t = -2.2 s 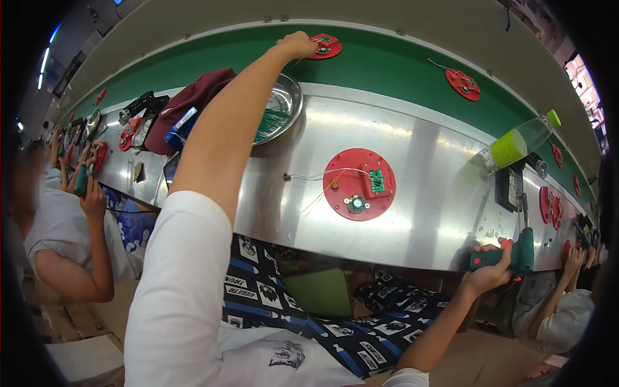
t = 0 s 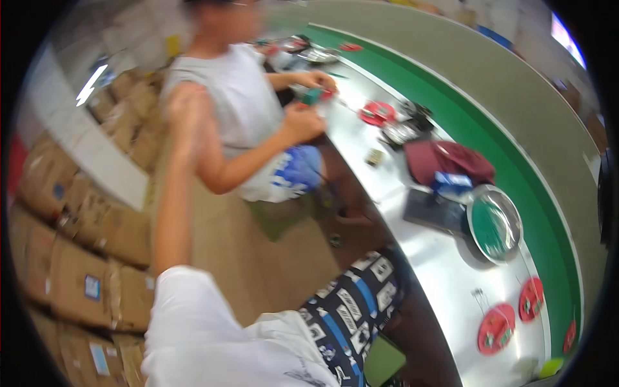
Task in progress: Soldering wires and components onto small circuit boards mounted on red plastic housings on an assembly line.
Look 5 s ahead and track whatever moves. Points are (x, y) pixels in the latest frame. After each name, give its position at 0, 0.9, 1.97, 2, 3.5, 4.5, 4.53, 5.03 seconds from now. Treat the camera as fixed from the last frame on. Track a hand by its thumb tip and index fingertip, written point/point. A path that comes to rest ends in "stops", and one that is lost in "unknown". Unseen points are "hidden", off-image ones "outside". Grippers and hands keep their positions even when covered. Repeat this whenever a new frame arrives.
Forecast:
left hand: (205, 91)/(201, 79) (526, 234)/(527, 230) (503, 228)/(502, 225) (502, 228)/(502, 224) (500, 322)/(506, 322) stops

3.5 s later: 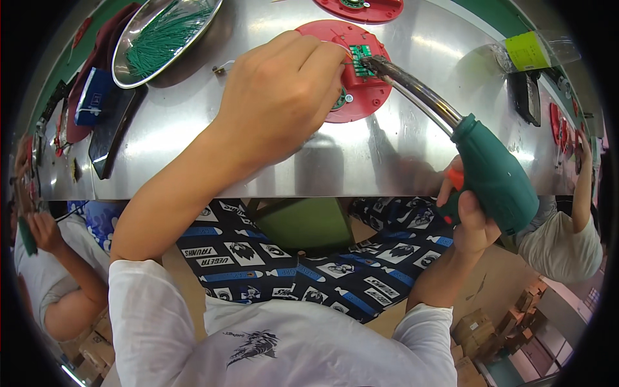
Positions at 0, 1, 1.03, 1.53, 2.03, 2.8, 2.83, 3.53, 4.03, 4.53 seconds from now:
green soldering gun: (491, 176) (526, 165) (524, 161) (517, 161) (486, 177) (516, 174) (518, 173) (531, 154) (533, 150) (529, 143)
red housing with circuit board: (346, 71) (346, 71) (346, 71) (346, 71) (346, 71) (346, 71) (346, 71) (346, 71) (331, 80) outside
left hand: (332, 70)/(340, 58) (335, 72)/(334, 66) (335, 73)/(332, 68) (329, 69)/(330, 60) (327, 71)/(338, 59) (329, 72)/(338, 60) (329, 73)/(337, 61) (327, 65)/(331, 37) (341, 103)/(344, 60) outside
right hand: (463, 196)/(472, 147) (505, 185)/(497, 133) (507, 180)/(493, 132) (499, 180)/(490, 133) (456, 199)/(465, 148) (490, 191)/(491, 141) (493, 190)/(493, 140) (519, 162)/(497, 136) (523, 156)/(501, 134) (524, 151)/(502, 131)

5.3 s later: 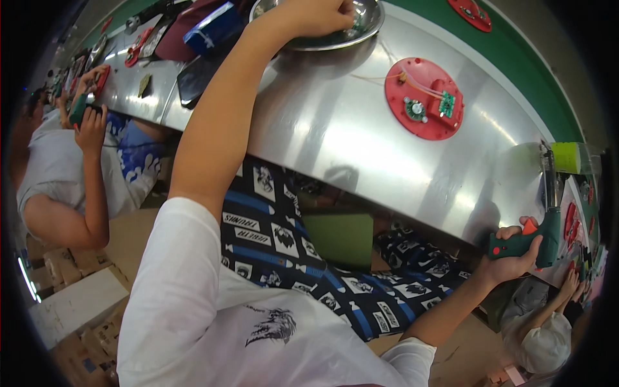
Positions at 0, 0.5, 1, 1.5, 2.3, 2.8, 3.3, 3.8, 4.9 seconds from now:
green soldering gun: (548, 236) (547, 238) (545, 238) (520, 231) (519, 206) (530, 213) (531, 213) (521, 215) (538, 219)
left hand: (344, 18)/(342, 15) outside outside (429, 99)/(429, 89) (441, 100)/(434, 95) (436, 100)/(430, 95) (436, 102)/(430, 96) (448, 111)/(446, 106) (457, 117)/(458, 111)
right hand: (539, 236)/(527, 216) (536, 235)/(525, 214) (531, 241)/(524, 218) (499, 239)/(510, 203) (497, 218)/(502, 192) (515, 221)/(513, 195) (517, 221)/(510, 196) (498, 229)/(511, 199) (521, 229)/(525, 199)

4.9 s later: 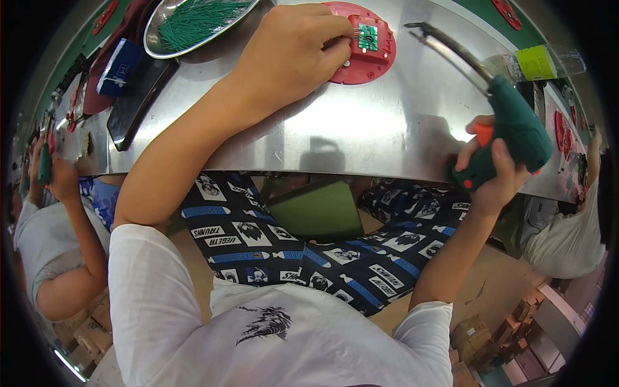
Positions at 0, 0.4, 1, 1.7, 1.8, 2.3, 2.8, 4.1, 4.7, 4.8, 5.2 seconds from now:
green soldering gun: (518, 124) (525, 126) (524, 126) (528, 144) (527, 145) (528, 155) (530, 155) (531, 132) (527, 125) stops
red housing with circuit board: (353, 43) (353, 43) (353, 43) (353, 43) (364, 18) outside outside stops
red housing with circuit board: hidden hidden hidden hidden hidden hidden outside (321, 37) (332, 32) stops
left hand: (358, 35)/(357, 29) (336, 40)/(342, 31) (329, 44)/(336, 35) (336, 65)/(358, 9) (339, 24)/outside outside outside (328, 24)/(318, 17) (201, 17)/(203, 16) (204, 16)/(201, 16) outside
right hand: (500, 141)/(495, 106) (509, 134)/(498, 108) (511, 132)/(497, 112) (512, 144)/(504, 126) (512, 144)/(504, 127) (511, 146)/(509, 131) (519, 147)/(515, 133) (517, 131)/(505, 118) (513, 129)/(502, 115) stops

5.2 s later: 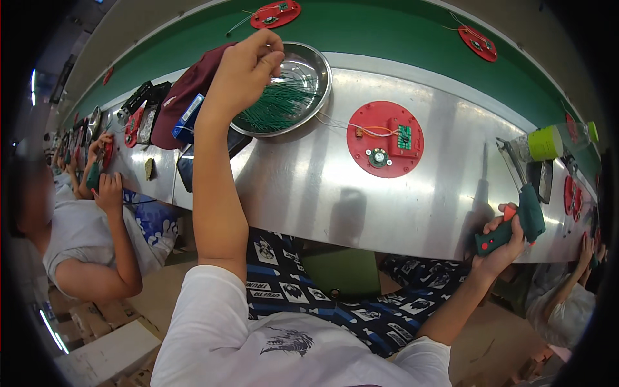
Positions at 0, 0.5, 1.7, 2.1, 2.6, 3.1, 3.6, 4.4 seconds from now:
green soldering gun: (529, 213) (523, 221) (515, 200) (517, 199) (518, 199) (517, 198) (517, 197) (485, 215)
thin green wire: hidden hidden (413, 202) (411, 212) (400, 229) (391, 229) hidden hidden
left hand: (279, 57)/(276, 55) (390, 134)/(394, 123) (400, 200)/(405, 197) (392, 231)/(407, 212) (370, 248)/(397, 222) (356, 248)/(383, 225) (366, 251)/(372, 249) (389, 143)/(393, 136)
right hand: (518, 215)/(511, 204) (503, 226)/(504, 202) (499, 208)/(492, 190) (502, 207)/(491, 191) (505, 207)/(490, 191) (504, 207)/(488, 191) (504, 205)/(490, 189) (462, 231)/(469, 205)

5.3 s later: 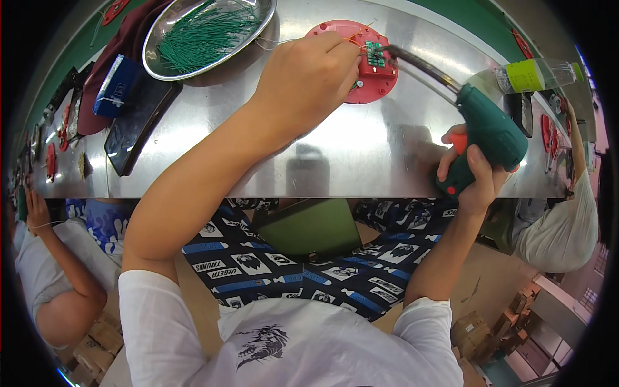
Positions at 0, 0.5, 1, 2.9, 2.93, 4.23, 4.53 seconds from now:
green soldering gun: (491, 128) (498, 134) (486, 138) (513, 125) (512, 126) (527, 212) (525, 209)
red housing with circuit board: (352, 61) (352, 61) (352, 61) (343, 57) (343, 57) outside outside
left hand: (352, 65)/(346, 62) (346, 61)/(349, 53) (343, 57)/(351, 50) (325, 63)/(328, 55) (332, 66)/(332, 60) outside (489, 30)/(477, 14)
right hand: (473, 146)/(468, 112) (478, 150)/(479, 116) (458, 158)/(466, 125) (495, 126)/(481, 118) (497, 128)/(482, 122) (518, 193)/(519, 177) (516, 194)/(517, 182)

